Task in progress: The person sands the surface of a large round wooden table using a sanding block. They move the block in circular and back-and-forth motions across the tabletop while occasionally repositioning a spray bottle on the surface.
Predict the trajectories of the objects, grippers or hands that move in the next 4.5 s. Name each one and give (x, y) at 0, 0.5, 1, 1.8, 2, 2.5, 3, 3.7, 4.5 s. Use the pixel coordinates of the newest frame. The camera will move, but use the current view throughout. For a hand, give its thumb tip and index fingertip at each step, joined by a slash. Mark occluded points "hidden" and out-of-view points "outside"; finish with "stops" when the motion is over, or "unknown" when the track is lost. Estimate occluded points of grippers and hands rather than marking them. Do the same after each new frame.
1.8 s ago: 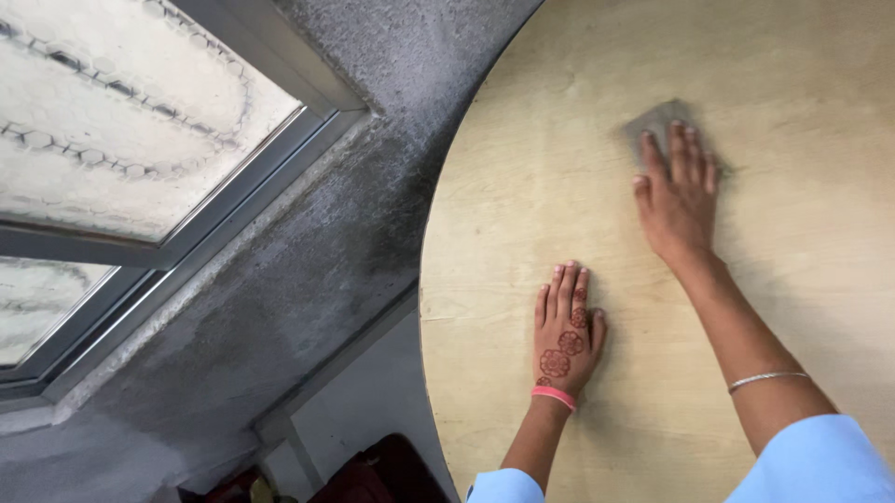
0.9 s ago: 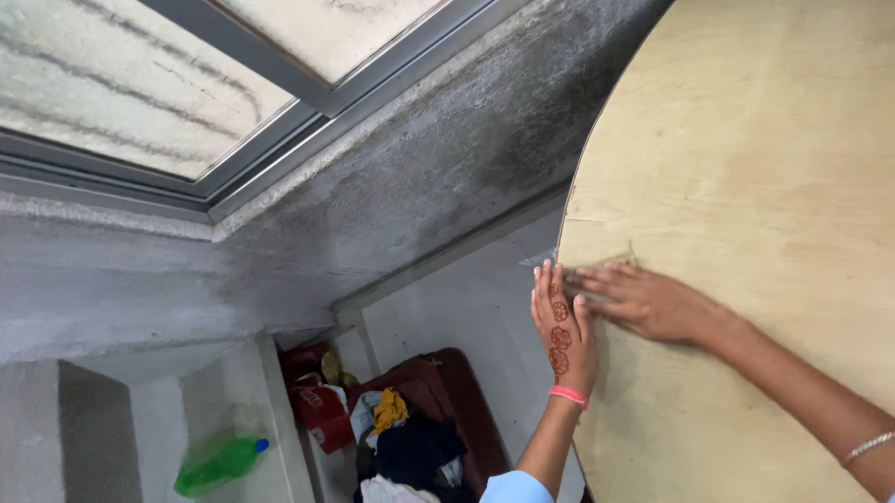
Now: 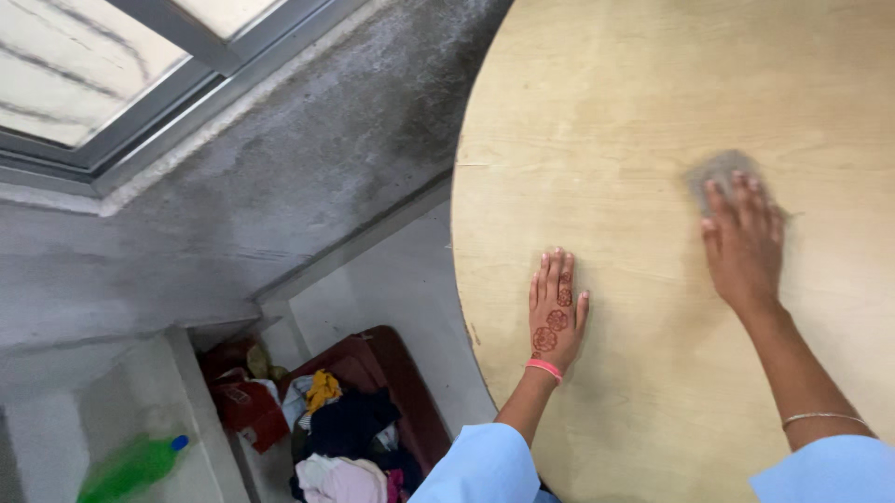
gray sanding block: (727, 186) (650, 237) outside outside outside outside (799, 462) (710, 353) (653, 104)
left hand: (584, 292)/(570, 253) (602, 302)/(586, 263) (682, 369)/(677, 326) outside/(759, 459) outside/(744, 447) outside/(751, 440) (720, 485)/(711, 431) (645, 357)/(641, 308) (655, 240)/(637, 205)
right hand: (706, 227)/(713, 188) (638, 274)/(643, 236) outside outside (864, 486)/outside outside outside/(802, 460) (725, 393)/(716, 352) (643, 151)/(645, 105)

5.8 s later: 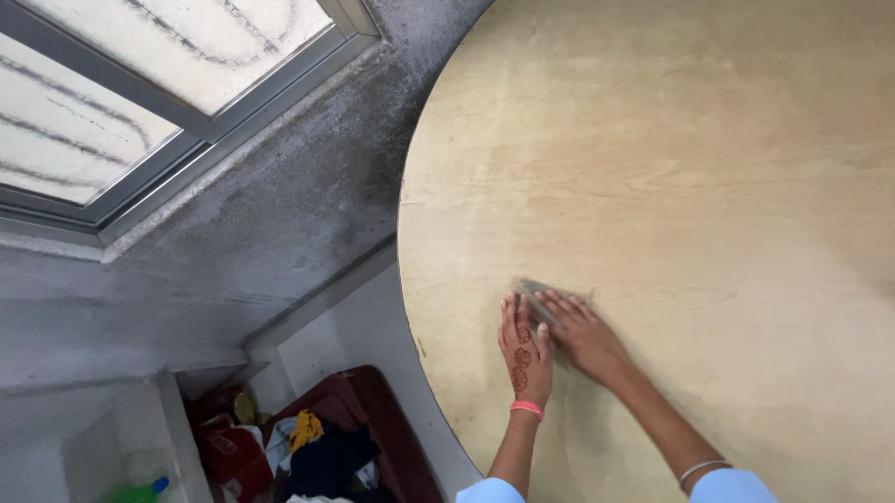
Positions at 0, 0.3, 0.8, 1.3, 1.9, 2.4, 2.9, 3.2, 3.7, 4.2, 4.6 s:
gray sanding block: (545, 302) (773, 301) (609, 362) outside (773, 417) (850, 440) outside outside outside outside outside
left hand: (545, 325)/(523, 295) (579, 386)/(572, 345) (617, 401)/(599, 366) (720, 453)/(702, 413) (776, 490)/(758, 444) (768, 499)/(748, 451) (817, 502)/(813, 447) outside outside outside outside
right hand: (558, 331)/(539, 299) (745, 332)/(762, 297) (612, 396)/(604, 359) (884, 430)/outside (802, 455)/(784, 417) (825, 479)/(837, 438) outside outside outside outside outside

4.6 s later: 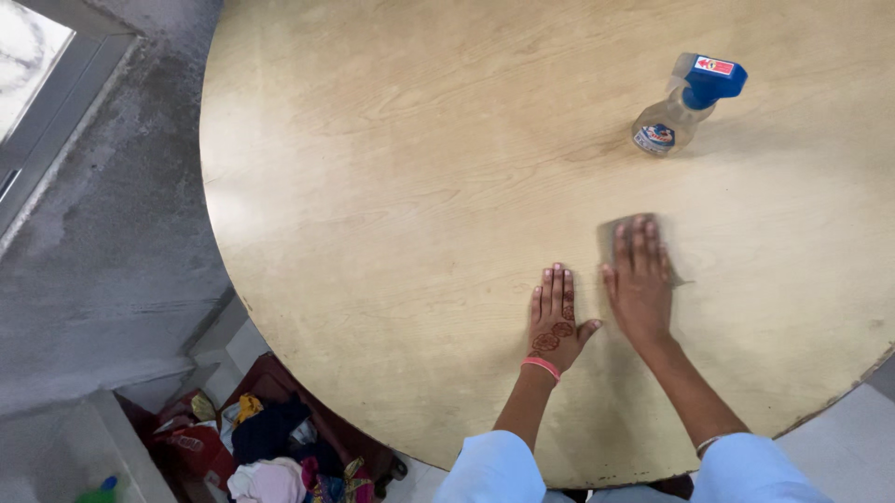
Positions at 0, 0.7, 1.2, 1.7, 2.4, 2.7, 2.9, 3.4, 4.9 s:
gray sanding block: (635, 245) (697, 234) (798, 168) outside outside outside outside outside outside
left hand: (603, 320)/(565, 270) (703, 270)/(667, 226) (787, 244)/(771, 178) (857, 215)/(830, 125) outside/(838, 82) outside/(832, 81) outside/(837, 76) outside/(839, 74) (862, 169)/(825, 95)
right hand: (614, 262)/(634, 226) (704, 256)/(698, 212) (807, 201)/(806, 151) outside outside outside outside outside (881, 96)/outside

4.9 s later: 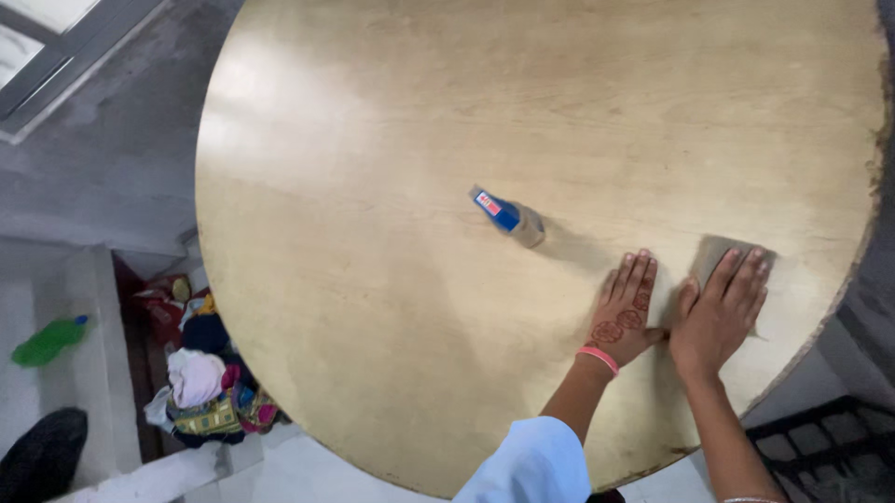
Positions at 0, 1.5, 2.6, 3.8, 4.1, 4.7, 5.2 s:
gray sanding block: (733, 265) (400, 247) (424, 200) (400, 78) (408, 80) (258, 92) (224, 147)
left hand: (663, 335)/(651, 261) (364, 282)/(355, 257) (352, 266)/(342, 241) (404, 101)/(400, 72) (418, 112)/(415, 79) (264, 116)/(257, 94) (236, 169)/(222, 151)
right hand: (687, 281)/(730, 252) (389, 263)/(401, 238) (410, 213)/(426, 186) (395, 115)/(393, 69) (389, 107)/(403, 70) (258, 114)/(253, 87) (227, 166)/(217, 143)

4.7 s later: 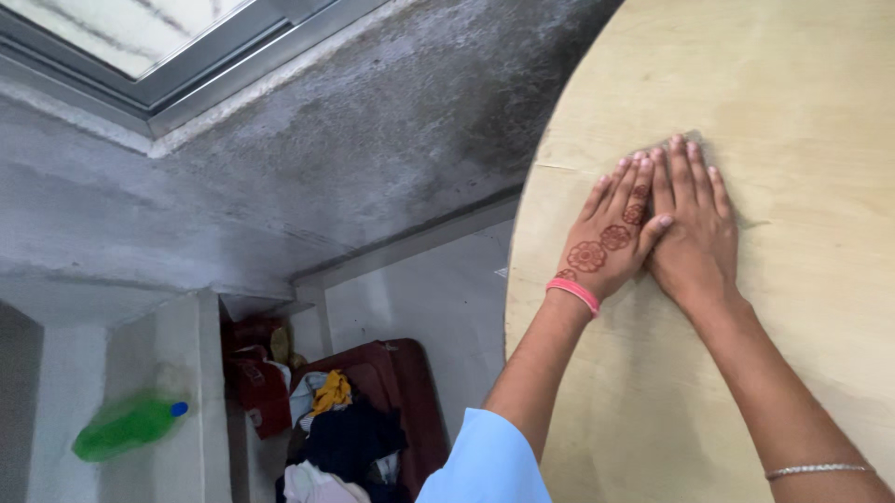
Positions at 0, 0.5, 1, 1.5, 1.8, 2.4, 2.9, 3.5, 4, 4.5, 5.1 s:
gray sanding block: (674, 165) (529, 250) (533, 193) (670, 44) (817, 13) outside (626, 203) (595, 257) (675, 83) (694, 82) (690, 341)
left hand: (671, 219)/(649, 161) (559, 310)/(514, 254) (561, 245)/(518, 193) (691, 101)/(648, 46) (830, 82)/(786, 16) outside (625, 263)/(597, 208) (596, 305)/(579, 247) (677, 132)/(656, 76) (702, 135)/(680, 79) (678, 392)/(671, 316)
right hand: (651, 208)/(661, 151) (527, 291)/(517, 241) (534, 234)/(524, 185) (653, 91)/(658, 35) (798, 61)/outside outside (601, 244)/(616, 190) (580, 297)/(588, 242) (658, 130)/(667, 71) (671, 134)/(694, 70) (653, 371)/(686, 322)

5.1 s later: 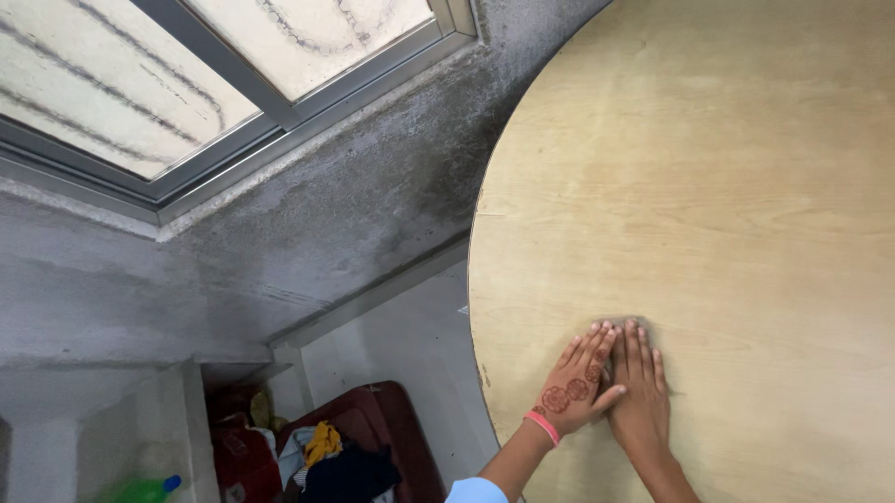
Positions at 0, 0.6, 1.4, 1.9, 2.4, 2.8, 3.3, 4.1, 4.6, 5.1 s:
gray sanding block: (624, 340) (620, 217) (837, 209) (604, 253) outside (731, 331) (755, 322) (557, 426) (528, 400) (571, 445)
left hand: (621, 378)/(607, 323) (586, 262)/(578, 225) (588, 254)/(581, 219) (579, 261)/(577, 225) (625, 367)/(624, 328) (629, 382)/(623, 343) (625, 391)/(619, 353) (532, 440)/(508, 411) (537, 459)/(509, 429) (582, 489)/(546, 449)
right hand: (604, 368)/(619, 325) (596, 240)/(618, 201) (786, 213)/(847, 195) (598, 284)/(602, 243) outside (690, 348)/(734, 319) (719, 343)/(744, 304) (562, 450)/(536, 414) (529, 429)/(510, 394) (581, 475)/(564, 433)

